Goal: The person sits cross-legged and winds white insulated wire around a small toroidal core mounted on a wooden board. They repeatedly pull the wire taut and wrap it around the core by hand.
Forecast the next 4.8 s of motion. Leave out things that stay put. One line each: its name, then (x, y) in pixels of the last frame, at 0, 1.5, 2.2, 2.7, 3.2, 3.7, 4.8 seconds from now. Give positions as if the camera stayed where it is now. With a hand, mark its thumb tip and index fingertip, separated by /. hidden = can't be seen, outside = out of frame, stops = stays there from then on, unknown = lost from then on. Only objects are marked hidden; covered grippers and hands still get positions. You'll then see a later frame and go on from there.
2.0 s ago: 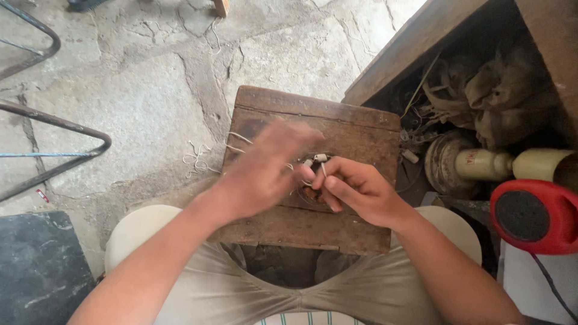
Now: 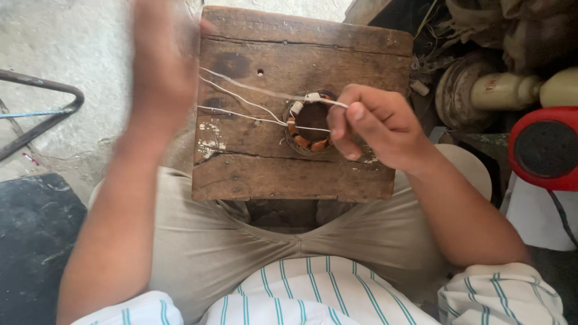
white string: (253, 89) (228, 97) (214, 89) (209, 89) (276, 123) (275, 119) (280, 70)
left hand: (208, 24)/outside (157, 48)/(135, 27) (281, 113)/(272, 104) (280, 103)/(272, 103) (288, 133)/(279, 117) (186, 57)/(210, 123) outside
right hand: (356, 108)/(344, 135) (305, 121)/(306, 110) (305, 120)/(310, 108) (304, 120)/(309, 106) (290, 133)/(295, 120) (376, 147)/(354, 155) (367, 84)/(354, 110)

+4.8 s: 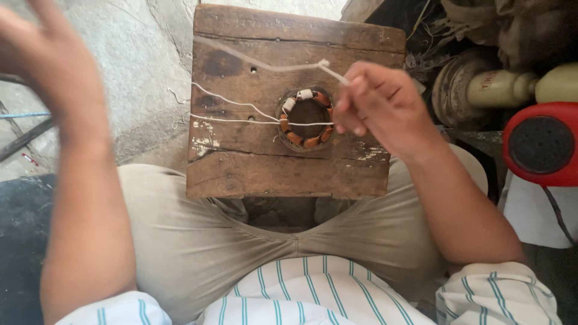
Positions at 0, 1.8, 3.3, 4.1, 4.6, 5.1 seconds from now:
white string: (271, 70) (251, 77) (261, 84) (248, 65) (201, 91) (276, 119)
right hand: (358, 82)/(346, 108) (333, 108)/(325, 130) (327, 114)/(320, 131) (334, 110)/(325, 130) (303, 112)/(304, 107) (299, 119)/(297, 105)

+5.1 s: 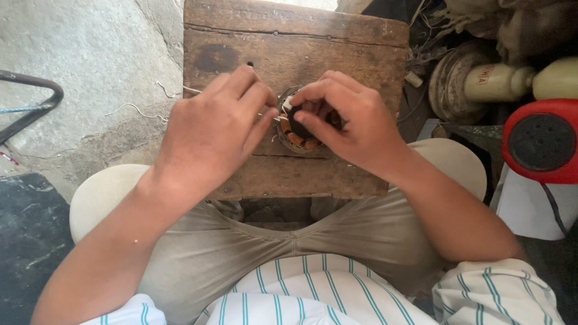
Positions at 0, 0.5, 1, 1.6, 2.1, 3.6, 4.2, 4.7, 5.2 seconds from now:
white string: (275, 116) (283, 130) (272, 117) (258, 95) (251, 107) (270, 129) (274, 98) (273, 125) (293, 122)
left hand: (274, 115)/(264, 103) (283, 118)/(270, 133) (286, 138)/(279, 105) (234, 35)/(238, 83) (245, 71)/(249, 85) (298, 141)/(290, 115) (258, 85)/(256, 86) (292, 134)/(282, 103) (285, 137)/(273, 110)
right hand: (299, 117)/(298, 102) (288, 136)/(288, 110) (298, 112)/(300, 106) (299, 137)/(307, 137) (296, 138)/(304, 141) (298, 144)/(309, 140) (303, 135)/(312, 134) (304, 128)/(312, 128) (302, 129)/(309, 131)

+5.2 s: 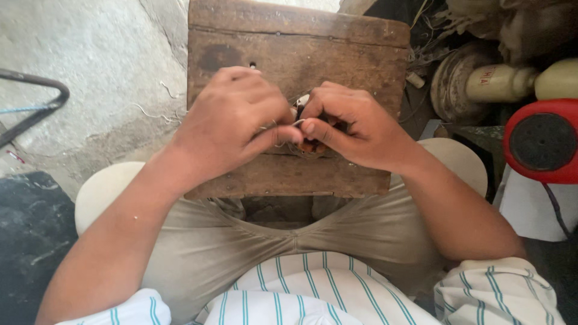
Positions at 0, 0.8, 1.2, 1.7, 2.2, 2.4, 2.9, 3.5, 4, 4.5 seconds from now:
white string: (294, 124) (244, 87) (247, 80) (250, 84) (258, 83) (253, 94) (257, 99) (242, 61) (254, 98) hidden

